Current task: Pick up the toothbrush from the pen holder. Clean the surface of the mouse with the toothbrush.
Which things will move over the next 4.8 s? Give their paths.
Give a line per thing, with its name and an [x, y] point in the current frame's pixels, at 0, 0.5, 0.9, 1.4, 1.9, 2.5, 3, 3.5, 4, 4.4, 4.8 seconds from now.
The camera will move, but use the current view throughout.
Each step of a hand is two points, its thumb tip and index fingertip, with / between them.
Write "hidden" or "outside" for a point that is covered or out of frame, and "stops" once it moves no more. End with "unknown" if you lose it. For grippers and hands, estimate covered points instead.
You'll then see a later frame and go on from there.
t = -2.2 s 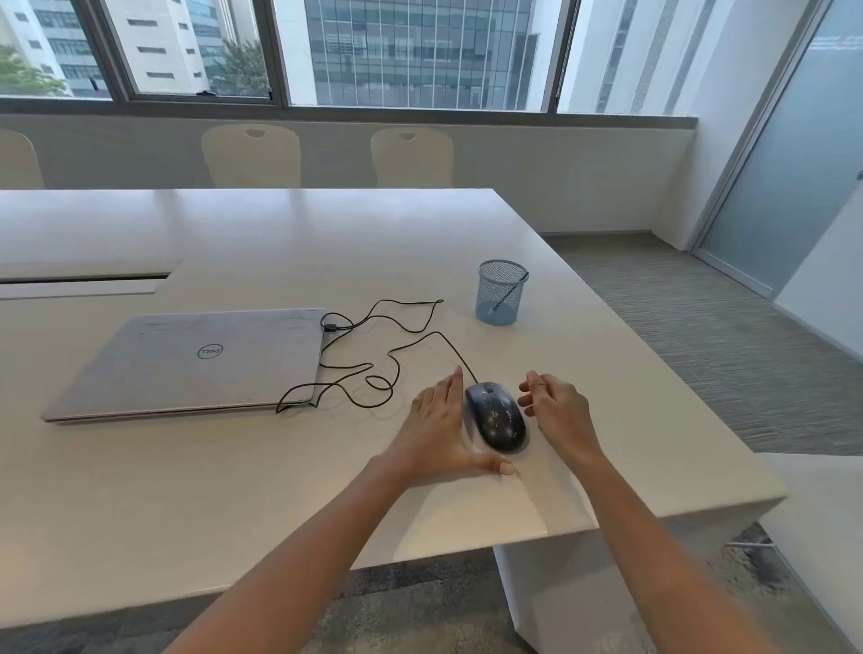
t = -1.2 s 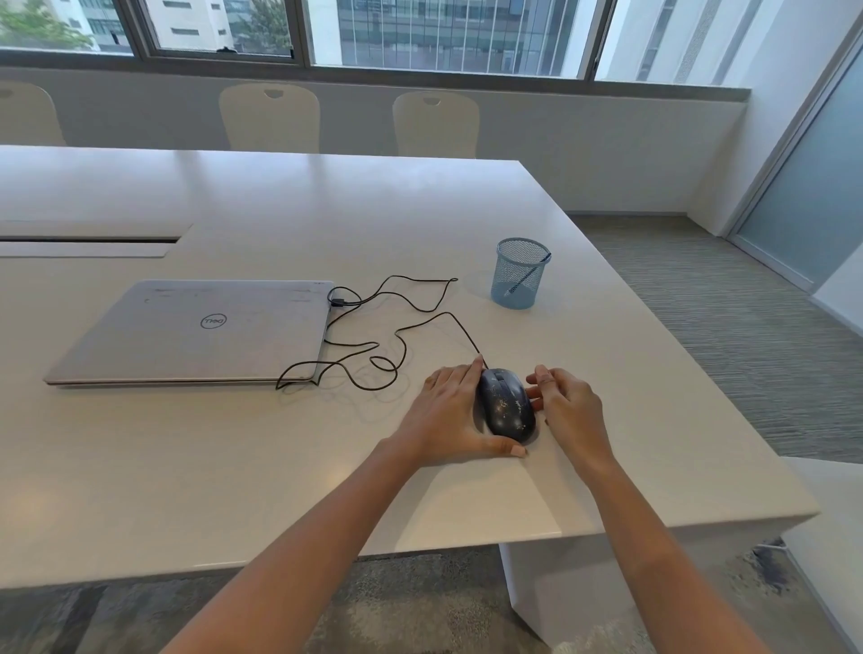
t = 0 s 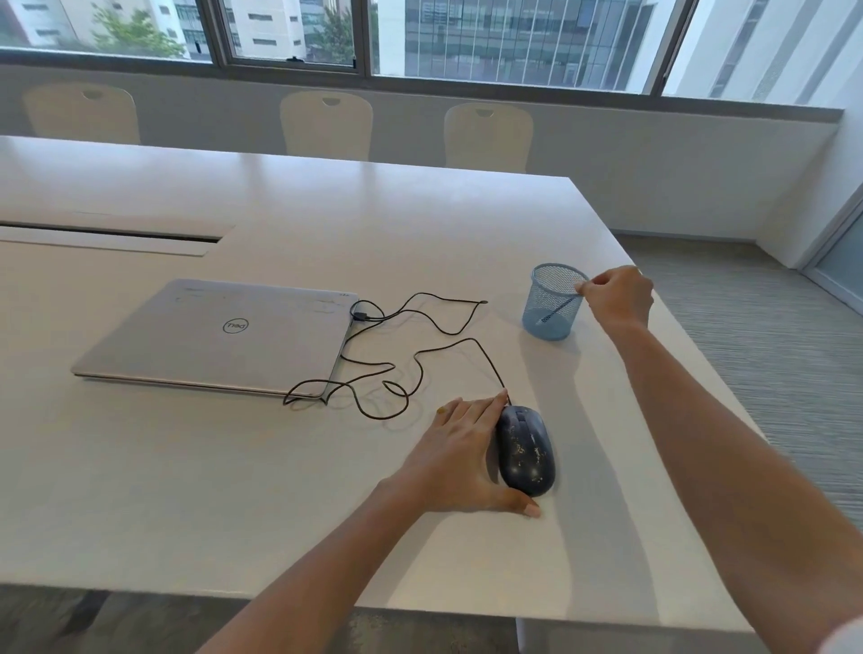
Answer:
black wired computer mouse: [525, 449] [524, 449] [521, 444] [525, 472] [541, 544] outside outside outside outside outside outside
small blue toothbrush with white bristles: [564, 305] [575, 290] [608, 272] [641, 314] [675, 500] outside outside outside outside outside outside
left hand: [540, 508]/[502, 390] [542, 500]/[501, 389] [539, 497]/[502, 387] [534, 538]/[509, 410] [554, 641]/[528, 465] outside/[617, 629] outside outside outside outside outside
right hand: [578, 283]/[589, 287] [593, 283]/[592, 282] [642, 270]/[642, 266] [698, 314]/[694, 308] [764, 505]/[743, 491] outside outside outside outside outside outside

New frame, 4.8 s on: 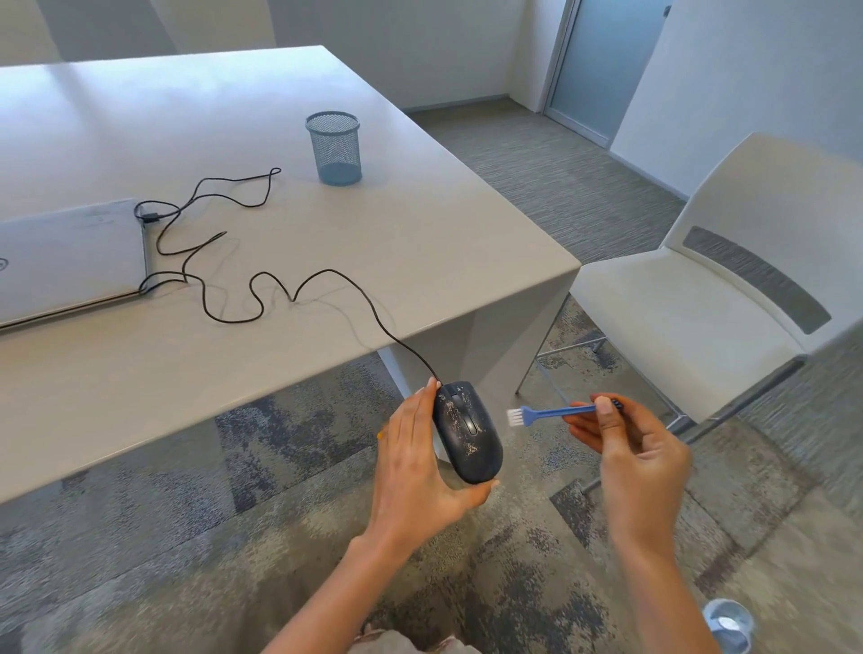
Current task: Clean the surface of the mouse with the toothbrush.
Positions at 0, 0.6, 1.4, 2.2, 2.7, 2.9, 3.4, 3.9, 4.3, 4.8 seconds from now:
small blue toothbrush with white bristles: [561, 411] [545, 391] [508, 369] [484, 364] [508, 381] [526, 382] [512, 404] [523, 413] [503, 378] [437, 376]
left hand: [498, 482]/[431, 378] [499, 481]/[430, 378] [492, 480]/[427, 380] [494, 480]/[426, 381] [492, 479]/[423, 381] [490, 478]/[422, 380] [488, 480]/[420, 382] [488, 478]/[419, 380] [493, 484]/[414, 374] [493, 482]/[404, 371]
right hand: [603, 399]/[594, 395] [584, 373]/[574, 372] [540, 339]/[531, 345] [514, 333]/[505, 339] [545, 356]/[535, 358] [555, 361]/[544, 361] [551, 381]/[540, 380] [564, 389]/[555, 388] [521, 357]/[510, 357] [443, 352]/[442, 350]

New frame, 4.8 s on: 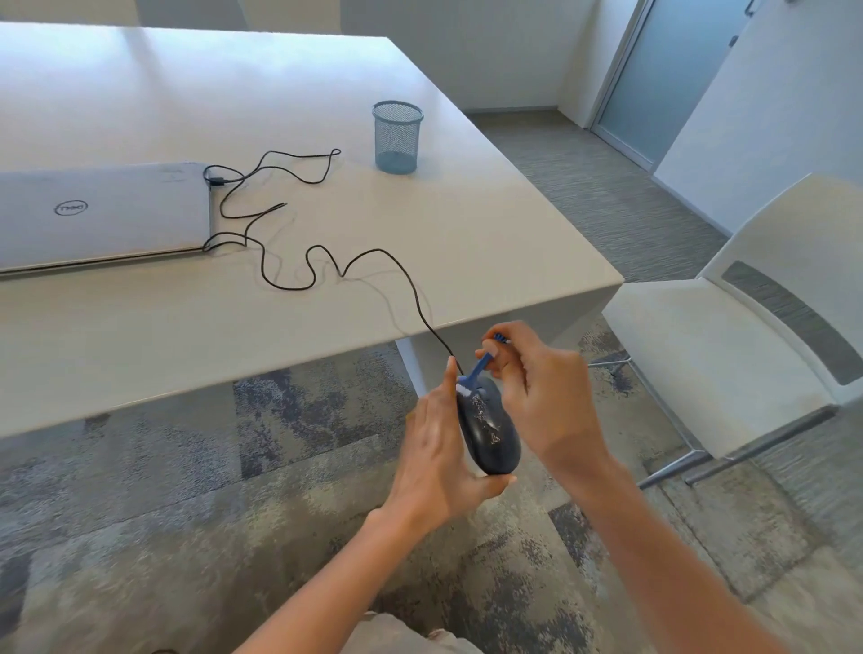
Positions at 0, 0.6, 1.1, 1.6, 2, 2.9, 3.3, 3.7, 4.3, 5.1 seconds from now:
black wired computer mouse: [488, 425] [490, 417] [494, 416] [491, 412] [490, 416] [487, 407] [492, 411] [482, 408] [481, 417] [487, 416]
small blue toothbrush with white bristles: [483, 364] [496, 362] [499, 362] [511, 383] [532, 381] [505, 415] [517, 387] [486, 431] [505, 416] [505, 365]
left hand: [519, 475]/[448, 355] [519, 467]/[451, 350] [521, 464]/[455, 349] [517, 459]/[454, 347] [517, 465]/[456, 353] [514, 447]/[457, 351] [517, 458]/[459, 352] [508, 454]/[452, 351] [508, 462]/[443, 353] [510, 466]/[461, 353]
right hand: [493, 341]/[490, 340] [508, 350]/[504, 344] [507, 352]/[502, 349] [527, 372]/[520, 367] [545, 377]/[542, 369] [515, 430]/[508, 415] [535, 395]/[529, 380] [504, 421]/[492, 408] [509, 388]/[503, 394] [514, 345]/[505, 348]

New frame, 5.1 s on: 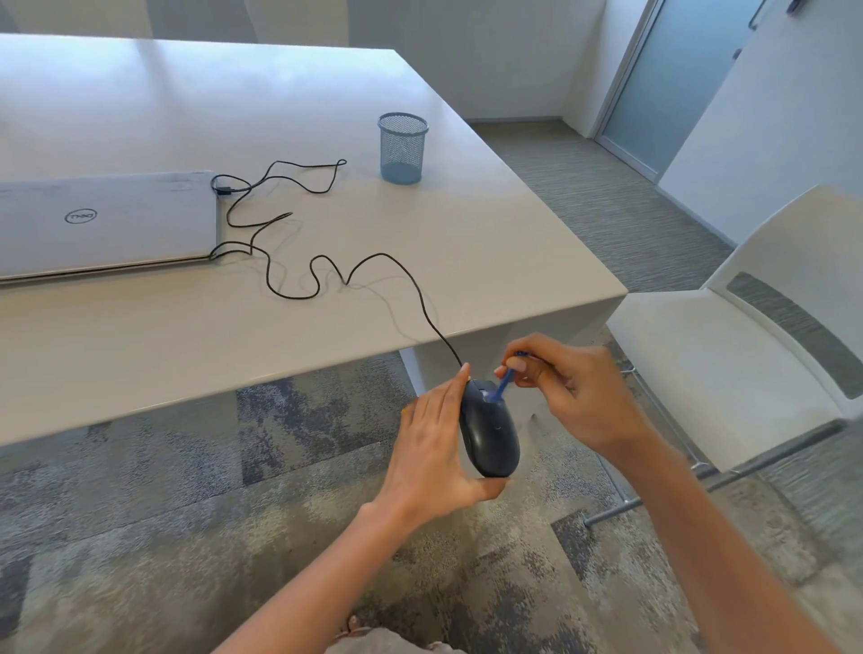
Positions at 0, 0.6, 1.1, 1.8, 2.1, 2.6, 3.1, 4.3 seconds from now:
black wired computer mouse: [489, 427] [490, 426] [486, 420] [484, 421] [485, 424] [489, 427] [484, 415] [487, 410]
small blue toothbrush with white bristles: [507, 378] [500, 367] [521, 428] [488, 396] [510, 438] [487, 383] [523, 438] [548, 414]
left hand: [512, 479]/[464, 364] [514, 477]/[466, 365] [513, 473]/[462, 363] [509, 471]/[449, 354] [512, 474]/[457, 363] [515, 475]/[450, 348] [511, 467]/[457, 356] [509, 465]/[462, 354]
right hand: [517, 358]/[508, 360] [516, 354]/[505, 356] [524, 412]/[516, 396] [505, 412]/[490, 400] [522, 442]/[511, 434] [497, 397]/[483, 383] [530, 431]/[525, 425] [570, 413]/[560, 403]

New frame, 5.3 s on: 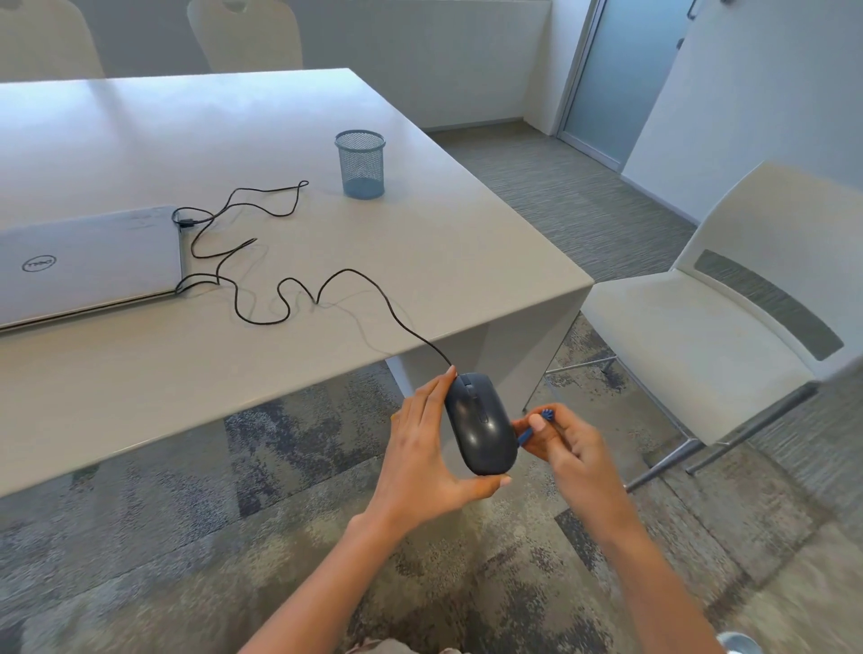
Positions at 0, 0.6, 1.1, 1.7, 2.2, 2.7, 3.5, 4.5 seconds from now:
black wired computer mouse: [481, 423] [468, 437] [470, 440] [469, 440] [458, 435] [460, 439] [473, 445] [470, 438]
small blue toothbrush with white bristles: [529, 433] [509, 455] [485, 392] [490, 400] [504, 470] [513, 468] [514, 456] [511, 459]
left hand: [507, 479]/[451, 369] [498, 489]/[448, 373] [495, 498]/[455, 380] [493, 496]/[453, 376] [486, 489]/[443, 375] [495, 494]/[443, 377] [507, 503]/[455, 391] [503, 502]/[443, 380]
right hand: [531, 419]/[518, 433] [507, 429]/[499, 441] [500, 409]/[484, 389] [504, 417]/[487, 396] [515, 471]/[497, 460] [533, 460]/[515, 449] [506, 446]/[494, 459] [512, 441]/[503, 452]

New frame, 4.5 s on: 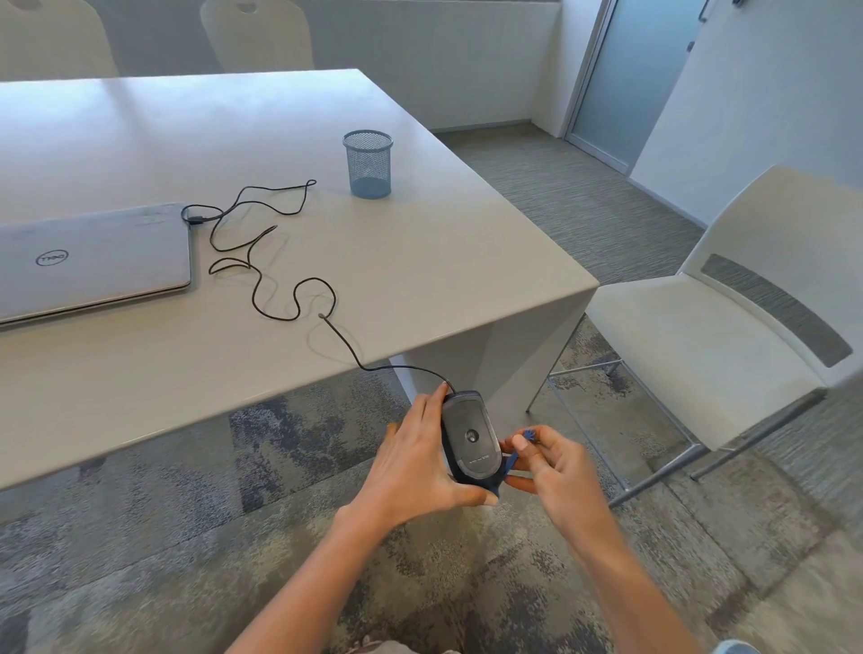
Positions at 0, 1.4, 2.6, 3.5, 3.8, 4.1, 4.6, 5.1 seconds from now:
black wired computer mouse: [472, 437] [468, 443] [445, 420] [447, 423] [451, 422] [450, 426] [456, 433] [446, 442]
small blue toothbrush with white bristles: [512, 458] [504, 389] [514, 403] [509, 413] [495, 447] [488, 445] [486, 444] [466, 437]
left hand: [503, 500]/[446, 379] [493, 494]/[447, 385] [479, 463]/[429, 383] [478, 470]/[430, 378] [481, 470]/[433, 382] [482, 476]/[435, 390] [484, 485]/[433, 393] [478, 487]/[419, 377]
right hand: [514, 440]/[504, 452] [514, 388]/[511, 374] [541, 379]/[525, 377] [513, 377]/[502, 386] [488, 410]/[479, 422] [487, 420]/[472, 430] [479, 421]/[470, 425] [462, 433]/[453, 432]

